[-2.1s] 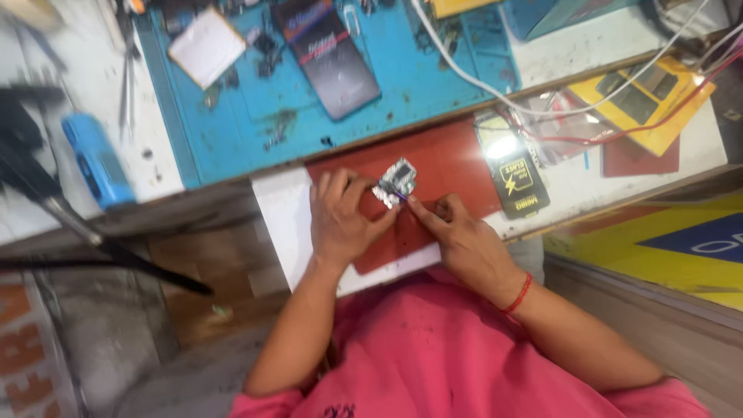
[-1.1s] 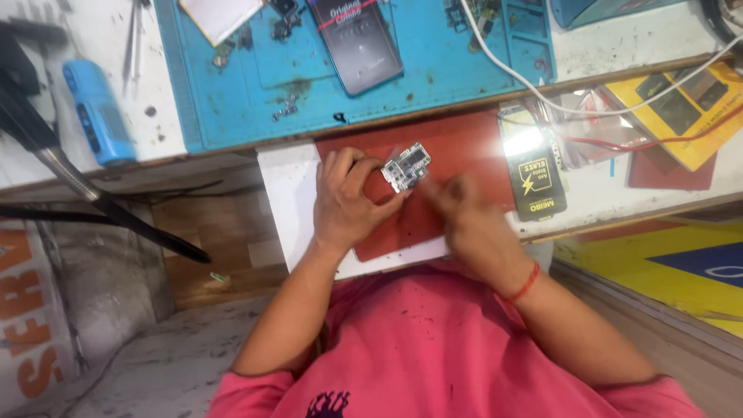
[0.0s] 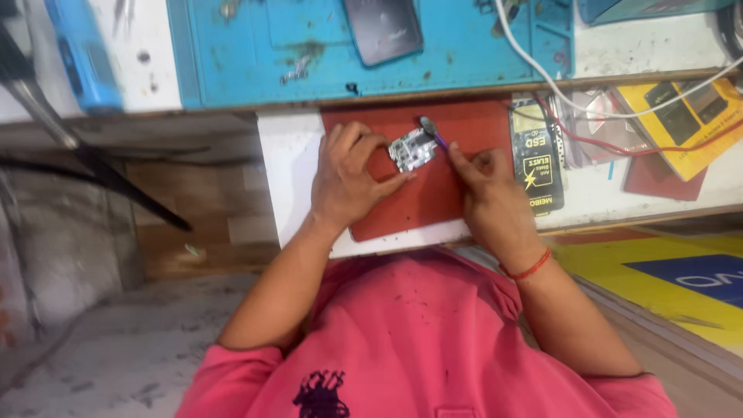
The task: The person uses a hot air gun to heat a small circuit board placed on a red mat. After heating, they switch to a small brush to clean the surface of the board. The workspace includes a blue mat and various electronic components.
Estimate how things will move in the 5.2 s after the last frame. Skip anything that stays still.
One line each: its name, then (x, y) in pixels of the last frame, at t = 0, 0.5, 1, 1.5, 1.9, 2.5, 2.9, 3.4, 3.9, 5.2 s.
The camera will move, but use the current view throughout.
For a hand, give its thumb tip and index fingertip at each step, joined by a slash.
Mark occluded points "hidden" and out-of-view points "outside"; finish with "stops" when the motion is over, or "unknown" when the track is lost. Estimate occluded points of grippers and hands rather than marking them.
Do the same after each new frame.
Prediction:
small purple-handled brush: (437, 137) (435, 155) (437, 152) (419, 169) (429, 159) (427, 159) (426, 179) (412, 157) (413, 165) (435, 155)
right hand: (473, 189)/(450, 152) (478, 203)/(450, 164) (473, 196)/(444, 162) (468, 199)/(432, 170) (468, 189)/(437, 159) (467, 190)/(438, 162) (466, 207)/(434, 172) (456, 198)/(428, 165) (458, 209)/(429, 171) (467, 196)/(445, 156)

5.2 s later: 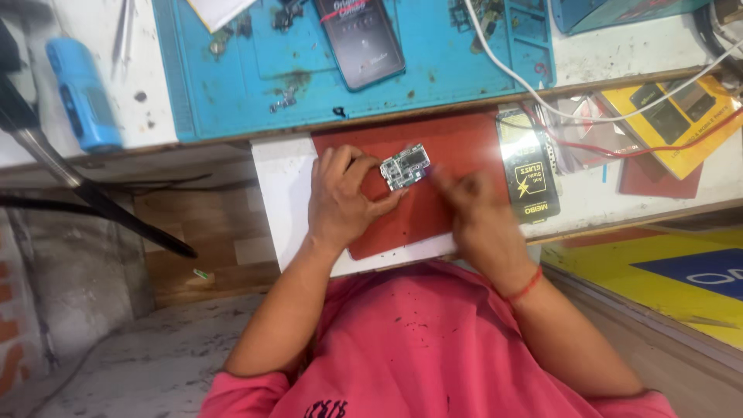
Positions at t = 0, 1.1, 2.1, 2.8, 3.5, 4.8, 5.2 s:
small purple-handled brush: (426, 171) (437, 151) (409, 179) (412, 164) (425, 170) (399, 182) (424, 152)
right hand: (461, 209)/(436, 171) (472, 202)/(450, 166) (456, 208)/(420, 180) (456, 207)/(430, 169) (463, 219)/(442, 174) (448, 215)/(415, 177) (461, 197)/(439, 163)

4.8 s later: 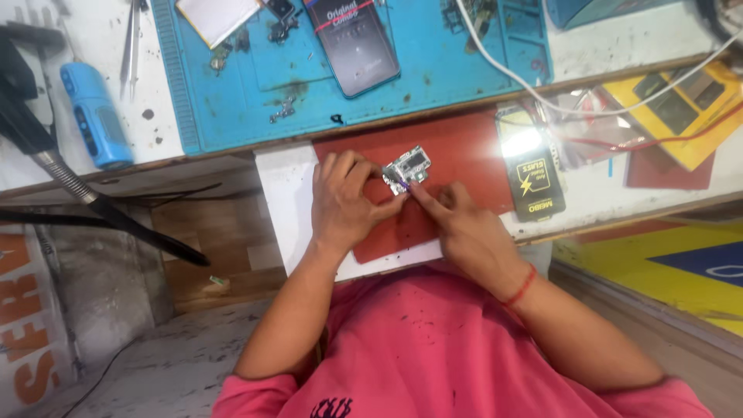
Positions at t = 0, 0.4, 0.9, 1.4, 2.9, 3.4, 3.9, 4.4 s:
small purple-handled brush: (401, 182) (425, 152) (428, 150) (433, 149) (413, 162) (441, 187) (408, 163) (428, 179)
small circuit board: (406, 170) (405, 166) (404, 167) (406, 162) (356, 222) (356, 222) (356, 222) (408, 168)
left hand: (402, 189)/(379, 170) (404, 192)/(378, 165) (403, 193)/(379, 162) (403, 192)/(382, 168) outside outside (475, 253)/(478, 218) (407, 195)/(388, 165)
right hand: (451, 214)/(416, 176) (463, 196)/(440, 162) (470, 194)/(446, 161) (471, 205)/(447, 162) (455, 193)/(429, 170) (472, 215)/(452, 196) (437, 230)/(433, 196) (470, 215)/(437, 188)

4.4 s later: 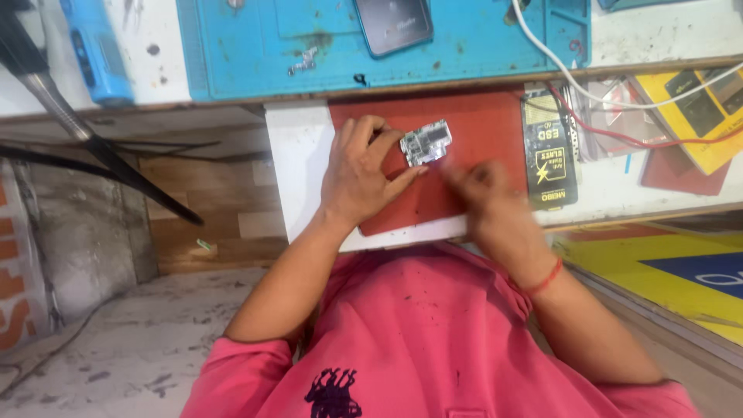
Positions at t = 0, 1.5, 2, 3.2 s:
small purple-handled brush: (439, 159) (436, 147) (422, 155) (445, 134)
right hand: (479, 198)/(448, 168) (473, 188)/(445, 152) (467, 188)/(437, 154) (480, 171)/(452, 139)

